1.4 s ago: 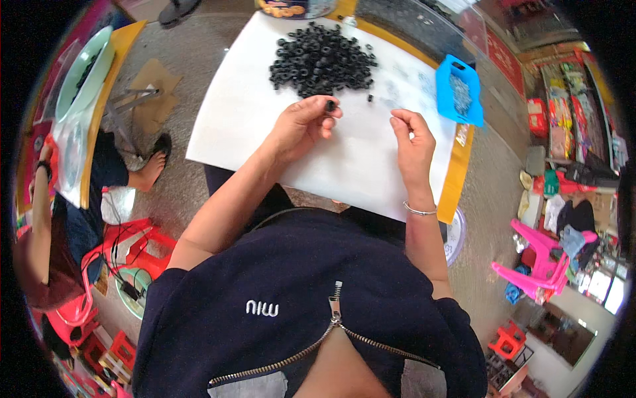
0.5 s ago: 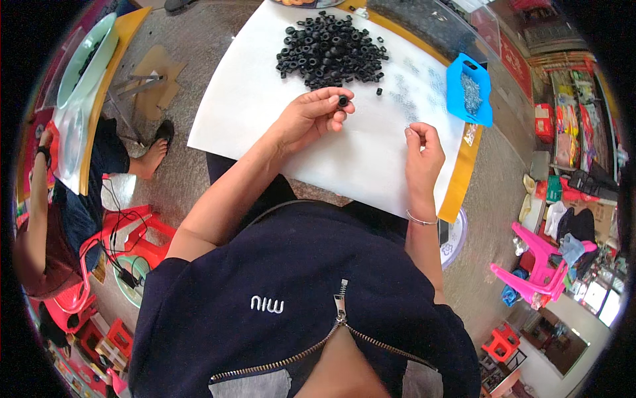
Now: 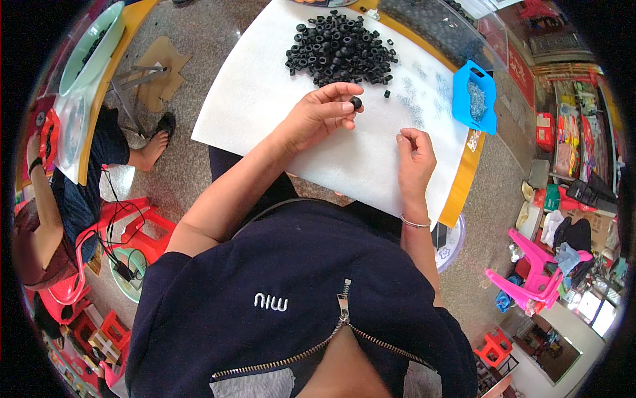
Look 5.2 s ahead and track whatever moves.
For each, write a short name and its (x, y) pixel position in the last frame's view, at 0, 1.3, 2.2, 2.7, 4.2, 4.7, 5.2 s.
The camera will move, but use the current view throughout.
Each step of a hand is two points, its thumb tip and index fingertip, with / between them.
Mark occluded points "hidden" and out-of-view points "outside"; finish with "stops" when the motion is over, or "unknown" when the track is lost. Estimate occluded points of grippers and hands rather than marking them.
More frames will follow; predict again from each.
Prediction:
small black plastic plunger: (387, 94) (387, 94) (375, 97) (369, 99) (361, 110) hidden hidden
left hand: (351, 106)/(359, 93) (351, 103)/(362, 100) (349, 99)/(359, 96) (348, 98)/(357, 94) (352, 106)/(361, 104) (359, 110)/(367, 112) (350, 101)/(360, 103)
right hand: (401, 137)/(403, 134) (367, 107)/(367, 99) (387, 90)/(391, 92) (375, 97)/(370, 90) (368, 112)/(368, 104) (365, 120)/(362, 109) (357, 104)/(352, 95)

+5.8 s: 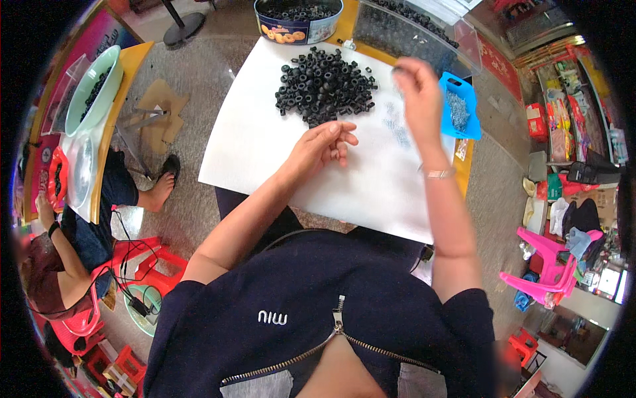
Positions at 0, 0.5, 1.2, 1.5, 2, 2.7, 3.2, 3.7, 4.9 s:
left hand: (335, 122)/(352, 126) (336, 121)/(353, 128) (336, 124)/(344, 119) (332, 122)/(346, 117) (330, 124)/(344, 119) (332, 126)/(345, 123) (337, 128)/(347, 125) (343, 134)/(353, 131) (338, 129)/(348, 126)
right hand: (397, 75)/(399, 66) (338, 85)/(331, 75) (348, 134)/(347, 121) (396, 146)/(396, 138) (408, 145)/(409, 137) (412, 167)/(413, 161) (397, 157)/(399, 153) (354, 144)/(360, 143) (365, 130)/(363, 123)

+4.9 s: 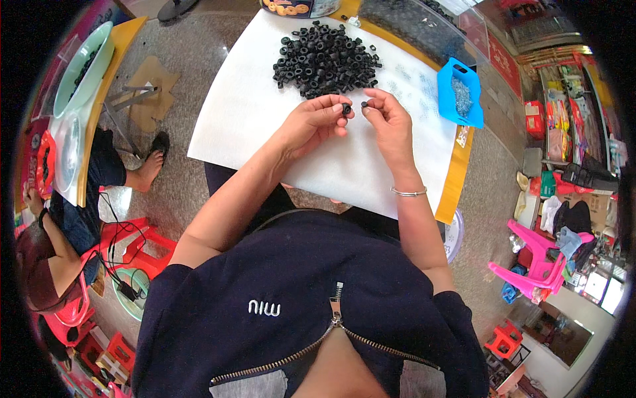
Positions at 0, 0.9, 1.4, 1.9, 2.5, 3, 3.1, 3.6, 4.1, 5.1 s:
black plastic cord-lock shell: (346, 108) (349, 110) (350, 112) (350, 116) hidden hidden hidden outside hidden hidden
small black plastic plunger: (365, 104) (354, 110) (356, 114) (355, 117) hidden hidden hidden hidden hidden hidden
left hand: (339, 105)/(349, 103) (341, 106)/(351, 104) (343, 109)/(351, 108) (346, 112)/(352, 112) (351, 118)/(358, 120) (340, 106)/(351, 111) (341, 106)/(352, 113) (341, 101)/(357, 109) stops
right hand: (367, 108)/(365, 101) (356, 115)/(358, 108) (362, 119)/(360, 110) (361, 120)/(359, 113) (356, 127)/(355, 119) (347, 114)/(345, 102) (345, 116)/(343, 102) outside (351, 82)/(353, 73) (365, 71)/(364, 63)

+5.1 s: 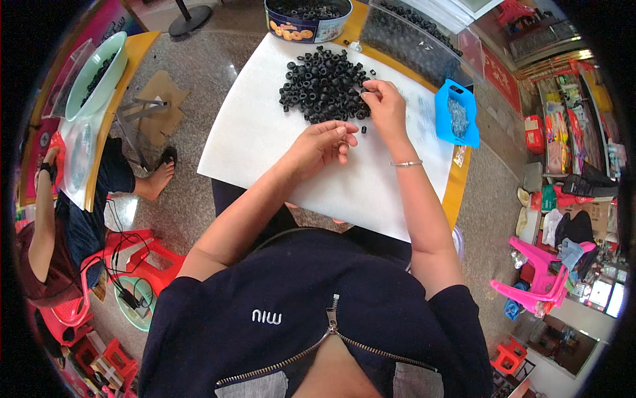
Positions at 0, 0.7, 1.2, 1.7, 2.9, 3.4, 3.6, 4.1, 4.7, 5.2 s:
black plastic cord-lock shell: (364, 91) (343, 124) (339, 125) (342, 127) (343, 127) (345, 128) (346, 129) (351, 132) (351, 137) (350, 138)
left hand: (343, 129)/(355, 131) (336, 120)/(349, 118) (332, 120)/(345, 119) (335, 122)/(348, 121) (338, 123)/(348, 121) (339, 125)/(350, 122) (339, 126)/(349, 122) (344, 129)/(353, 128) (347, 133)/(353, 134) (352, 144)/(358, 141)
right hand: (366, 95)/(365, 86) (394, 148)/(392, 140) (399, 165)/(401, 152) (400, 166)/(402, 158) (389, 132)/(388, 126) (366, 133)/(368, 128) (366, 133)/(365, 128) (362, 135)/(358, 128) (363, 142)/(359, 131) (359, 148)/(357, 142)

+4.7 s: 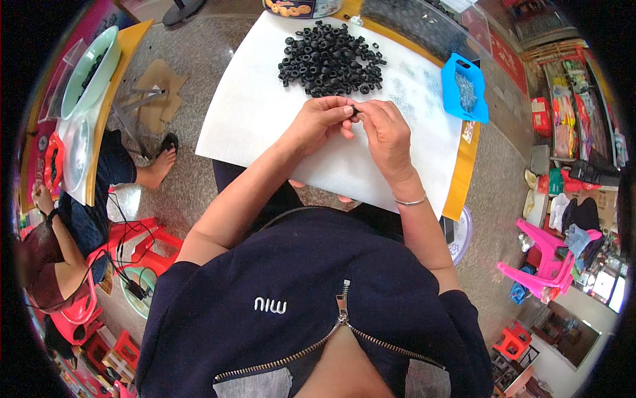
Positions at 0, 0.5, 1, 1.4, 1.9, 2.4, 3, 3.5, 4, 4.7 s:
black plastic cord-lock shell: hidden hidden hidden hidden hidden hidden (355, 84) (351, 106) (352, 114) (352, 113)
left hand: (350, 107)/(356, 108) (356, 118)/(361, 115) (351, 108)/(360, 109) (344, 101)/(353, 107) (340, 94)/(359, 104) (346, 99)/(360, 105) (337, 92)/(351, 93) (341, 98)/(352, 96) (347, 113)/(354, 107) (346, 111)/(353, 107)
right hand: (367, 115)/(362, 105) (363, 122)/(360, 116) (366, 114)/(364, 101) (348, 103)/(343, 97) (406, 24)/(402, 19) (346, 51)/(345, 42) (360, 89)/(358, 79) (356, 112)/(359, 101) (399, 133)/(402, 129) (376, 125)/(377, 121)

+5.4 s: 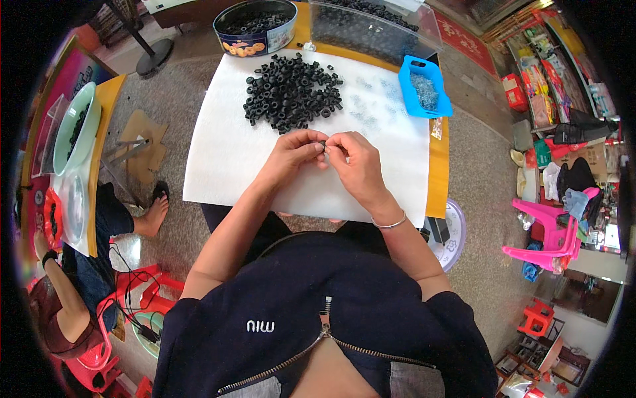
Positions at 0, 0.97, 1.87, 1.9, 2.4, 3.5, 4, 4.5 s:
black plastic cord-lock shell: (323, 146) (312, 133) (313, 133) (313, 133) (313, 132) (318, 139) hidden hidden
small black plastic plunger: hidden (339, 107) (334, 118) (335, 117) (325, 126) (322, 138) hidden hidden
left hand: (319, 145)/(326, 140) (305, 131)/(313, 127) unknown
right hand: (333, 146)/(332, 142) (353, 119)/(353, 119) (343, 118)/(342, 113) (340, 117)/(339, 113) (330, 128)/(327, 121) (328, 141)/(325, 133) (325, 148)/(319, 136) (311, 135)/(304, 128)

